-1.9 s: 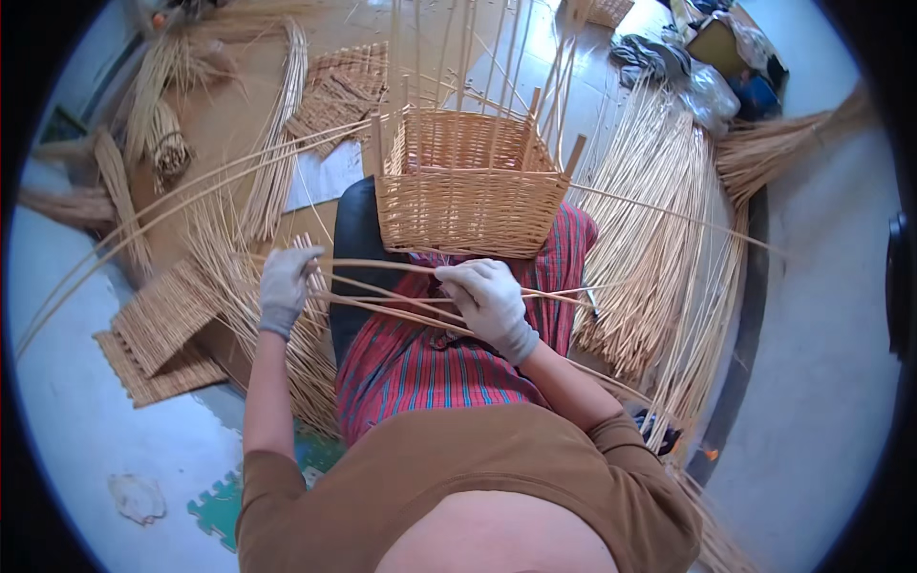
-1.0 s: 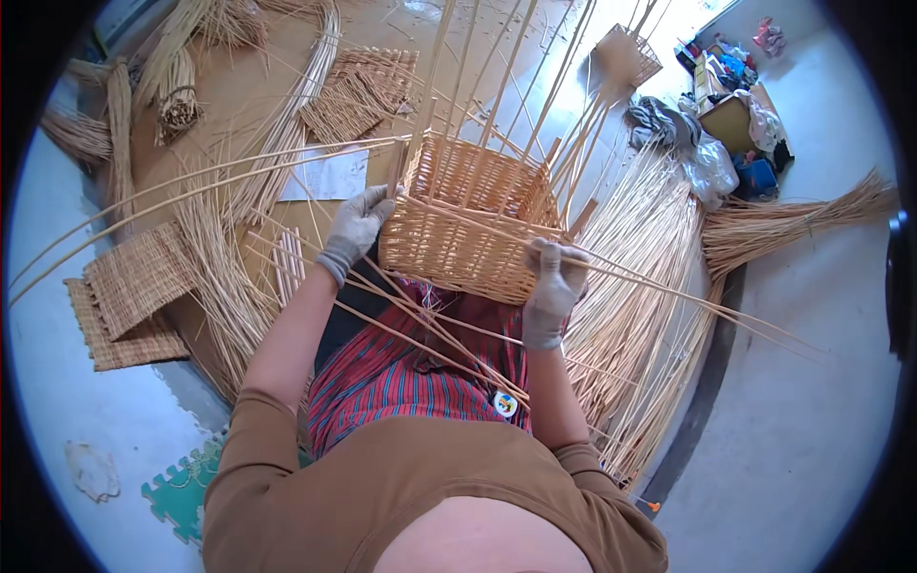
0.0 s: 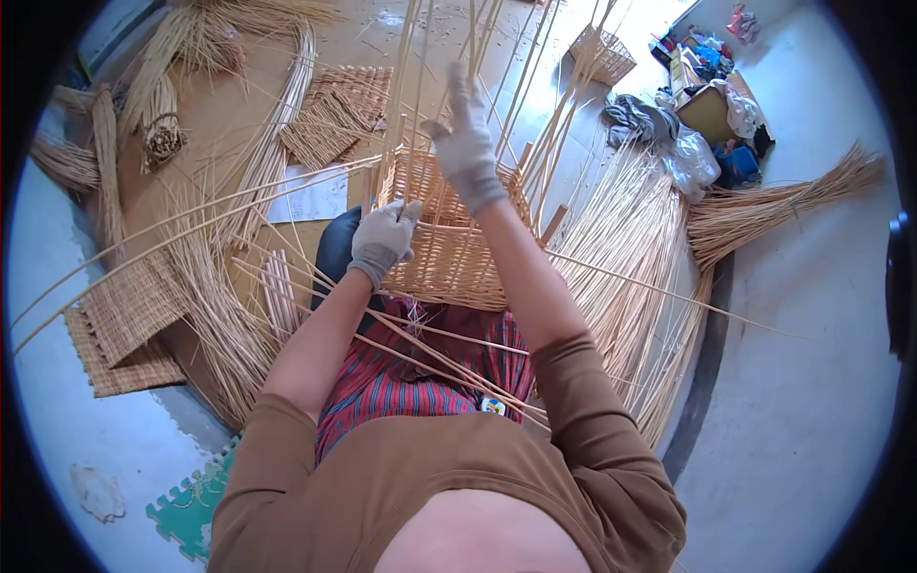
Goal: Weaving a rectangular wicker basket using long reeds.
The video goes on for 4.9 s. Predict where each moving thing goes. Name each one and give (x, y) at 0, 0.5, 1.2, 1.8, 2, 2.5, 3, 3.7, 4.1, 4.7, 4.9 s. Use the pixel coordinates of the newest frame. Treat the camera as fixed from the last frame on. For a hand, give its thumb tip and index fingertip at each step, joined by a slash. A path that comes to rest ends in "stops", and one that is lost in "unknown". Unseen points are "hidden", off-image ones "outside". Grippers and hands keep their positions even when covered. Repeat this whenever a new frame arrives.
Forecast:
long weaving reed: (470, 72) (573, 224) (635, 281) (648, 281) stops
long weaving reed: hidden hidden (472, 339) (535, 259) (526, 296) (502, 474) (452, 436) (580, 242) (457, 103) (591, 228) (548, 193)
left hand: (420, 207)/(412, 225) (434, 189)/(406, 172) (484, 218)/(466, 223) (359, 261)/(370, 253) (347, 249)/(359, 224) (359, 224)/(368, 192) (362, 156)/(387, 172) (368, 167)/(380, 193) (392, 219)/(379, 209) (410, 194)/(377, 207) (398, 172)/(380, 189)
right hand: (461, 119)/(475, 82) (524, 217)/(520, 211) (582, 244)/(596, 230) (525, 295)/(528, 292) (474, 281)/(447, 272) (341, 389)/(333, 361) (350, 343)/(360, 335) (472, 233)/(487, 228) (433, 161)/(439, 115) (501, 225)/(495, 222) (529, 225)/(537, 223)

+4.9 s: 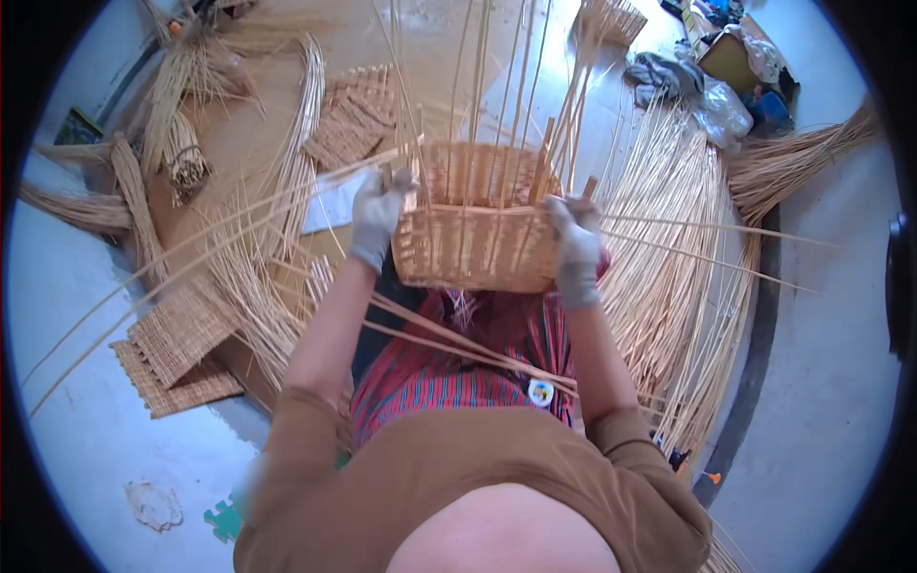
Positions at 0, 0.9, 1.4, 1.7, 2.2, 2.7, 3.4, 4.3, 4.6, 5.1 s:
rectangular wicker basket: (477, 218) (486, 216) (471, 213) (468, 214) (469, 201) (505, 193) (516, 180) (493, 167) (481, 204) (487, 206)
long weaving reed: (573, 165) (578, 111) hidden hidden hidden hidden hidden hidden hidden hidden
long weaving reed: hidden hidden hidden hidden hidden hidden (680, 28) (680, 28) (680, 28) (622, 114)
left hand: (416, 167)/(402, 186) (475, 186)/(462, 174) (542, 207)/(533, 215) (567, 223)/(572, 179) (546, 210)/(521, 170) (622, 248)/(614, 174) (482, 114)/(478, 107) (422, 115)/(418, 107) (415, 196)/(397, 160) (434, 198)/(426, 161)
right hand: (558, 201)/(567, 197) (603, 231)/(610, 226) (593, 169)/(606, 144) (613, 194)/(614, 178) (596, 130)/(595, 114) (646, 106)/(648, 105) (588, 123)/(600, 130) (583, 105)/(592, 116) (562, 155)/(577, 161) (539, 137)/(533, 136)

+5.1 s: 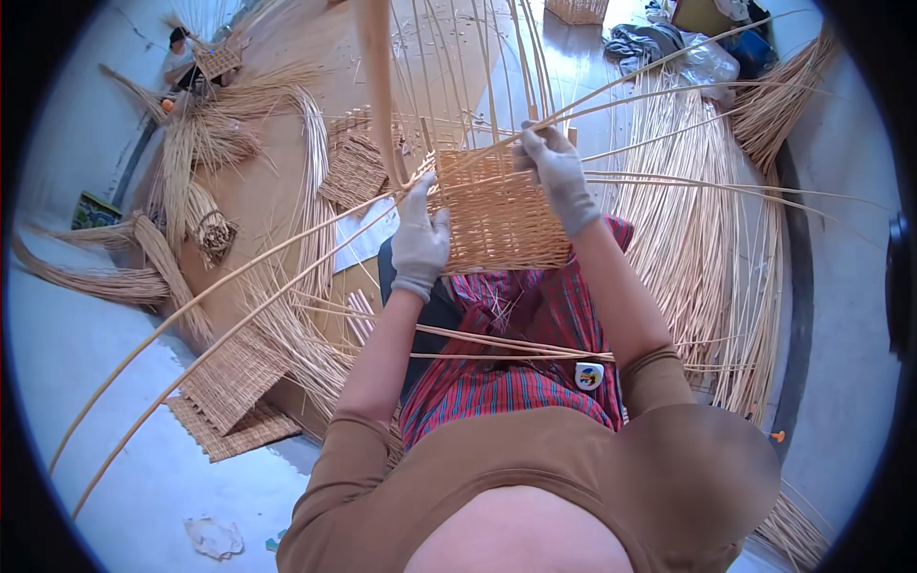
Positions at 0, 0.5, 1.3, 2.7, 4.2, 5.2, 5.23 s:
long weaving reed: (602, 90) (635, 183) (645, 179) (684, 155) hidden hidden hidden
long weaving reed: (208, 351) (208, 351) (208, 351) (208, 351) (516, 105) (520, 135) (542, 112)
left hand: (443, 212)/(427, 180) (454, 186)/(443, 165) (444, 167)/(451, 185) (503, 172)/(498, 167) (334, 161)/(389, 147) (422, 183)/(411, 181) (425, 181)/(414, 179)
right hand: (523, 131)/(519, 132) (518, 177)/(507, 194) (522, 171)/(517, 171) (593, 161)/(606, 156) (474, 162)/(470, 164) (500, 119)/(494, 112) (507, 127)/(499, 119)

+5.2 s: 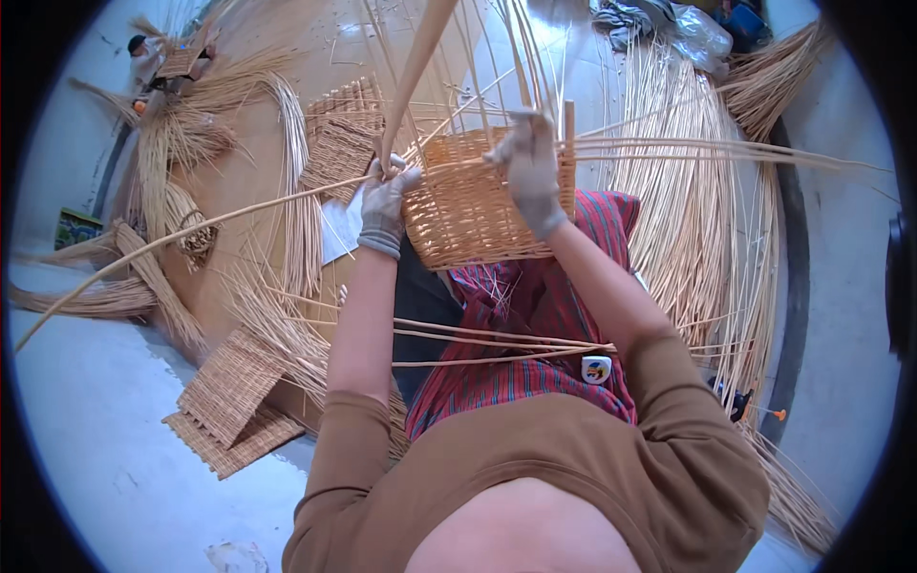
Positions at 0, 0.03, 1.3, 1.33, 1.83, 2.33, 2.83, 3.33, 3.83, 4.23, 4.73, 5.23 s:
long weaving reed: (533, 122) (560, 95) (607, 64) (608, 96) (583, 58) (655, 127) hidden hidden hidden hidden hidden hidden
long weaving reed: hidden hidden hidden hidden hidden hidden hidden hidden (380, 57) (389, 36) (400, 26) (534, 69)
left hand: (412, 170)/(399, 167) (415, 167)/(402, 166) (496, 132)/(452, 124) (489, 124)/(447, 119) (538, 135)/(528, 135) (570, 170)/(555, 108) (456, 126)/(468, 130) (502, 152)/(489, 126) (411, 201)/(389, 172) (408, 204)/(387, 176) (410, 202)/(391, 182) (414, 185)/(396, 170)
right hand: (500, 99)/(491, 90) (508, 107)/(498, 98) (554, 125)/(555, 114) (570, 121)/(572, 112) (564, 36)/(559, 25) (649, 98)/(645, 88) (541, 131)/(555, 125) (550, 123)/(572, 118) (388, 102)/(419, 115) (385, 82)/(387, 81) (388, 68)/(383, 73) (495, 108)/(469, 129)

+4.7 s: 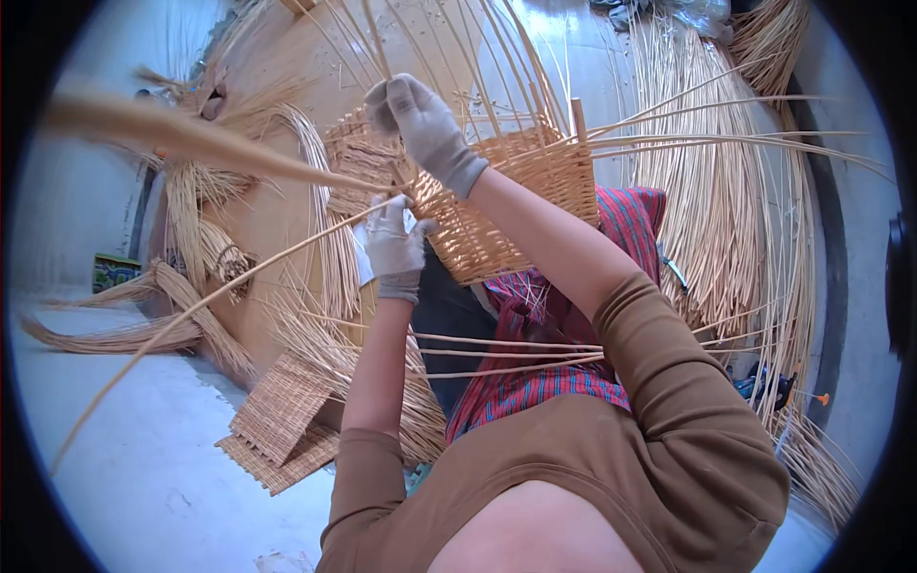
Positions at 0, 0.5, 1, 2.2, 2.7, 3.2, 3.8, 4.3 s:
long weaving reed: (381, 57) (526, 74) (460, 52) (682, 110) hidden hidden hidden hidden
left hand: (429, 223)/(408, 206) (429, 207)/(410, 195) (459, 169)/(458, 182) (569, 171)/(560, 108) (472, 147)/(475, 141) (507, 91)/(483, 65) (517, 141)/(510, 153) (450, 187)/(435, 170)
right hand: (378, 101)/(377, 105) (493, 121)/(472, 146) (470, 112)/(463, 80) (637, 139)/(639, 120) (550, 110)/(560, 110) (562, 124)/(569, 120) (509, 58)/(515, 22) (521, 213)/(520, 213)

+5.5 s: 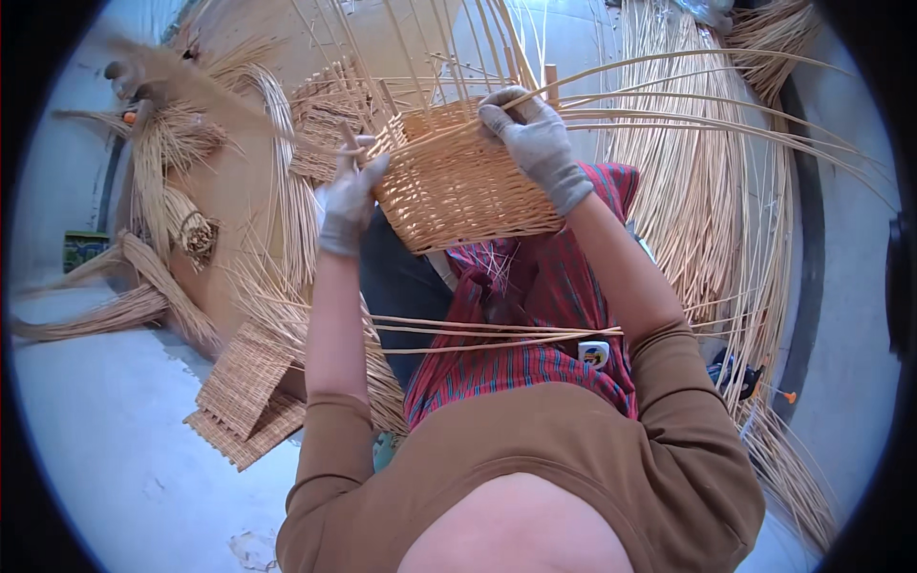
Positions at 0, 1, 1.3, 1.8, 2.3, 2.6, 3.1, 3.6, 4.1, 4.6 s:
rectangular wicker basket: (461, 175) (466, 174) (470, 172) (472, 173) (461, 171) (461, 169) (461, 173) (468, 170) (468, 171) (476, 158)
long weaving reed: (609, 66) (536, 92) (617, 71) (654, 56) (568, 24) (670, 78) hidden hidden hidden hidden
left hand: (374, 157)/(372, 144) (376, 143)/(369, 155) (445, 122)/(442, 128) (460, 107)/(441, 102) (526, 153)/(515, 89) (530, 151)/(517, 93) (554, 136)/(542, 77) (446, 60)/(451, 66) (385, 172)/(362, 160) (379, 170)/(368, 150)
right hand: (483, 111)/(484, 110) (491, 88)/(494, 78) (532, 95)/(542, 81) (562, 80)/(560, 66) (561, 39)/(573, 17) (607, 76)/(626, 76) (588, 123)/(587, 111) (527, 104)/(554, 94) (509, 89)/(531, 56) (400, 128)/(401, 116)

